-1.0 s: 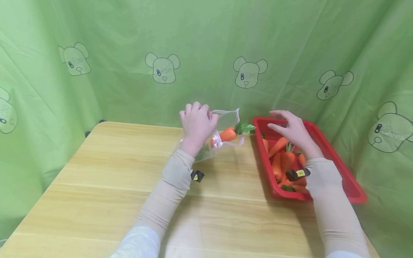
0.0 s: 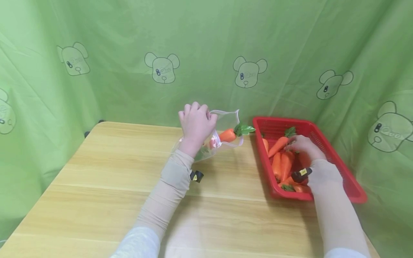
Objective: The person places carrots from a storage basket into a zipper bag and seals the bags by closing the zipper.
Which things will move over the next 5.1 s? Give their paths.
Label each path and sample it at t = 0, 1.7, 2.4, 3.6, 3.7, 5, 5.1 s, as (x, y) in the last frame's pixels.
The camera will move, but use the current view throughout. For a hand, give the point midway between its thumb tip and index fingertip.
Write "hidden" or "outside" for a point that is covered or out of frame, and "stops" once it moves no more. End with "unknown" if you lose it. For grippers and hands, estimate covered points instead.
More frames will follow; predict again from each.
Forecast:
orange carrot with green stalks: (286, 163) (291, 158) (295, 137) (266, 122) (269, 120) (243, 118) (238, 119)
right hand: (290, 149) (304, 140) (312, 121) (284, 109) (287, 108) (262, 108) (258, 109)

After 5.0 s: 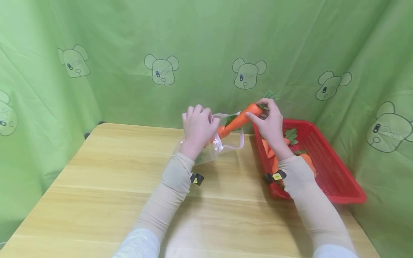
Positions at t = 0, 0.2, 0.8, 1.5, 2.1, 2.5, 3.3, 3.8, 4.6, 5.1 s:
orange carrot with green stalks: (243, 119) (238, 119) (232, 129) (227, 126) hidden hidden hidden hidden hidden hidden
right hand: (261, 108) (257, 110) (253, 114) (258, 118) (257, 113) (281, 107) (299, 123) (295, 130) (292, 144) (295, 144)

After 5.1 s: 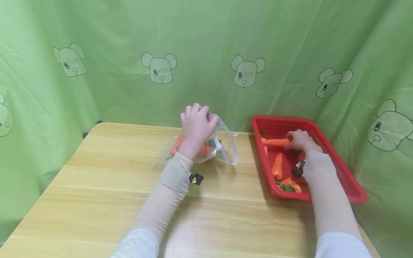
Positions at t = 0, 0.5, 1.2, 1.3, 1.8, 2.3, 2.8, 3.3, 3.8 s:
orange carrot with green leaves: (276, 143) (280, 133) (283, 119) (283, 118) (273, 124) (252, 133) (237, 127) (229, 125) (210, 147)
right hand: (295, 143) (295, 137) (299, 123) (299, 122) (291, 126) (275, 133) (262, 127) (252, 121) (250, 126)

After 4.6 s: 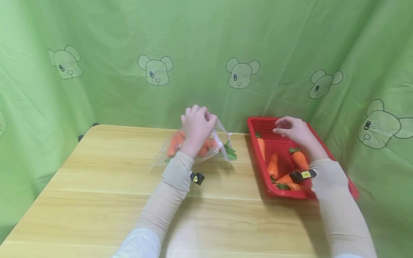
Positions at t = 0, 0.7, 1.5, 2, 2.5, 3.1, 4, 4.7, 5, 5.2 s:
orange carrot with green leaves: (301, 161) (301, 161) (301, 161) (300, 161) (291, 156) (289, 149) (287, 135) (272, 129) (262, 131) (252, 132)
right hand: (283, 127) (297, 141) (300, 151) (301, 151) (304, 135) (305, 134) (309, 124) (296, 120) (285, 123) (276, 123)

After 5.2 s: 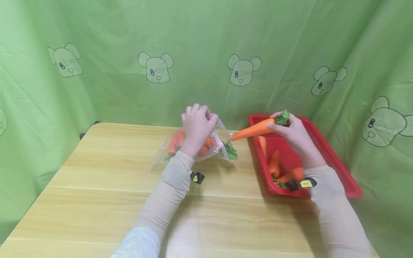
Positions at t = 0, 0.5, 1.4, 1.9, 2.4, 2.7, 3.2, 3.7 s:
orange carrot with green leaves: (254, 130) (235, 134) (205, 144) hidden hidden hidden hidden hidden
right hand: (278, 121) (257, 127) (244, 127) (273, 122) (286, 128) (286, 138) (286, 149) unknown

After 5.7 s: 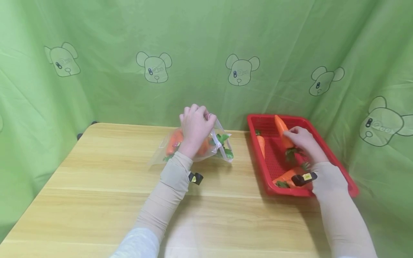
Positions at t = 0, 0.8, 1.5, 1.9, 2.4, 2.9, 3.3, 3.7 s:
orange carrot with green leaves: (283, 132) (266, 126) (240, 133) (225, 131) (216, 137) (216, 137) (214, 135) (213, 134)
right hand: (294, 134) (282, 128) (256, 132) (244, 129) (238, 127) (247, 135) (239, 136) (243, 134)

